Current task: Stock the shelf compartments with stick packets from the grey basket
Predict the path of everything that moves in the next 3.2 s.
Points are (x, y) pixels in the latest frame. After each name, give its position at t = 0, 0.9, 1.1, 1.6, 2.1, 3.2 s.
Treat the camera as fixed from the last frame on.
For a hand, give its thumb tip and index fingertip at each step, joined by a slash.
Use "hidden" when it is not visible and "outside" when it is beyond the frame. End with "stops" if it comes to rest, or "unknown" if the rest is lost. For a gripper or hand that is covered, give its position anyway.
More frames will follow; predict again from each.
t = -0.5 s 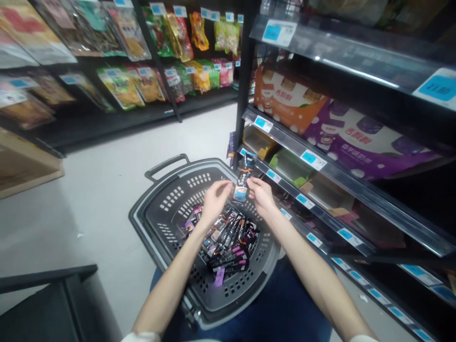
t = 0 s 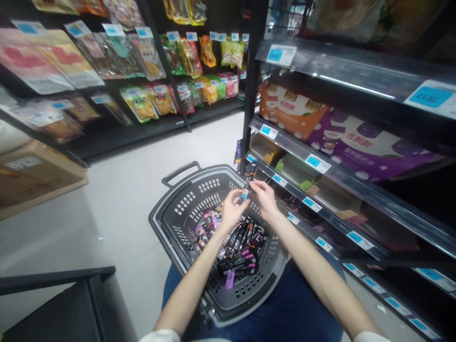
black and blue stick packet bundle: (249, 181) (253, 181) (252, 185) (249, 190) (255, 191) (252, 195)
left hand: (251, 200)/(244, 192) (243, 193)/(243, 190) (234, 188)/(234, 189) (227, 186)/(231, 191) (235, 193)/(234, 186) (240, 194)/(236, 191)
right hand: (250, 182)/(252, 183) (255, 186)/(262, 183) (251, 193)/(259, 188) (245, 194)/(253, 194) (253, 191)/(257, 188) (257, 201)/(253, 189)

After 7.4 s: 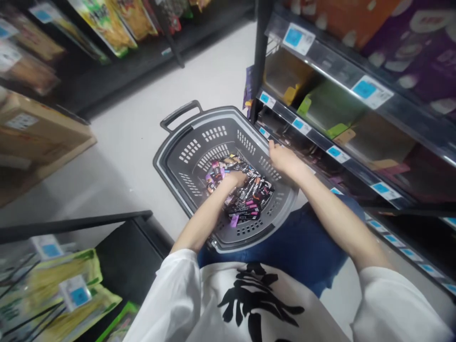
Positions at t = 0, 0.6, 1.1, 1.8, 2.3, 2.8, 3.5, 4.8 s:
black and blue stick packet bundle: hidden hidden hidden (239, 140) (241, 135) (240, 135) (243, 141) (260, 112)
right hand: (273, 160)/(272, 142) (274, 160)/(271, 141) (273, 161)/(271, 141) (241, 145)/(242, 143) (243, 143)/(244, 141) (240, 139)/(245, 144) (253, 146)/(246, 143) (267, 120)/(262, 120)

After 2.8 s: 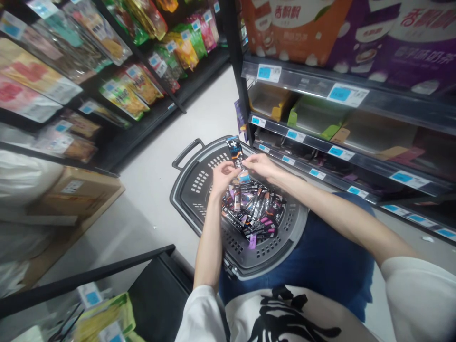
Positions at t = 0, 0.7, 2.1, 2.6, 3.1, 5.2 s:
black and blue stick packet bundle: (238, 159) (241, 163) (254, 132) hidden hidden hidden
left hand: (242, 170)/(236, 166) (241, 167)/(238, 172) (239, 188)/(240, 185) (245, 183)/(245, 181) (242, 182)/(243, 181) unknown
right hand: (238, 163)/(244, 166) (252, 165)/(245, 164) (262, 137)/(258, 138) unknown

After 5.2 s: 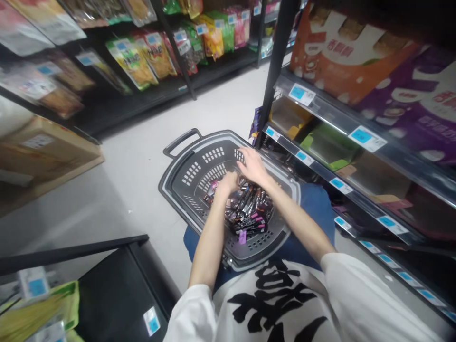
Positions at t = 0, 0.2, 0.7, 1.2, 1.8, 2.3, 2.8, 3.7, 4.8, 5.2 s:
black and blue stick packet bundle: hidden (230, 157) (235, 151) (234, 150) (233, 152) (236, 146) (231, 148) (245, 150) (240, 154) (241, 154)
right hand: (242, 162)/(240, 150) (239, 163)/(241, 150) (239, 158)/(240, 157) (238, 158)/(238, 158) (238, 158)/(239, 159) (239, 155)/(240, 156) (237, 156)/(240, 155) (241, 152)/(244, 156) (234, 160)/(236, 161) (238, 157)/(243, 160)

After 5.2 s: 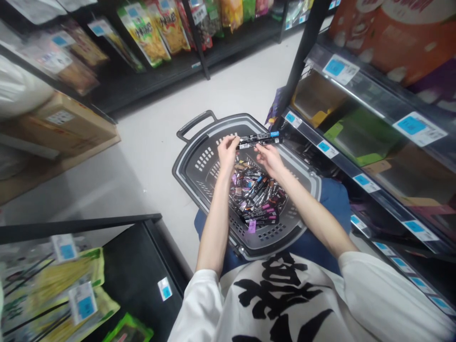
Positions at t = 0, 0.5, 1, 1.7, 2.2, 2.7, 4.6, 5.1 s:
left hand: (239, 137)/(239, 140) (243, 137)/(244, 139) (244, 142)/(239, 137) (246, 145)/(238, 138) (245, 145)/(241, 140) (249, 139)/(243, 126) (257, 166)/(272, 158) (255, 162)/(269, 156)
right hand: (255, 144)/(259, 147) (259, 139)/(258, 143) (254, 143)/(258, 149) (244, 155)/(245, 161) (254, 155)/(256, 141) (264, 153)/(262, 143) (293, 139)/(291, 141) (285, 141)/(284, 138)

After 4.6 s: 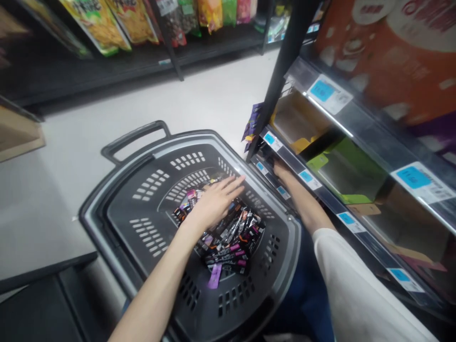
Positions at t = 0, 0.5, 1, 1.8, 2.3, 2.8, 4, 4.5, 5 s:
black and blue stick packet bundle: hidden hidden hidden hidden hidden (197, 164) (207, 162) (217, 169) (216, 168)
left hand: (224, 202)/(244, 190) (222, 197)/(241, 188) (218, 198)/(225, 198) (214, 220)/(217, 219) (211, 211)/(216, 211) (160, 172)/(159, 172) (203, 173)/(205, 175) (210, 179)/(212, 182) (219, 182)/(211, 174)
right hand: (272, 159)/(271, 161) (264, 162)/(263, 157) (248, 187)/(244, 177) (254, 196)/(242, 182) (253, 196)/(241, 181) (244, 187)/(241, 166) (214, 179)/(216, 175) (219, 177)/(225, 172) (217, 177)/(224, 171)

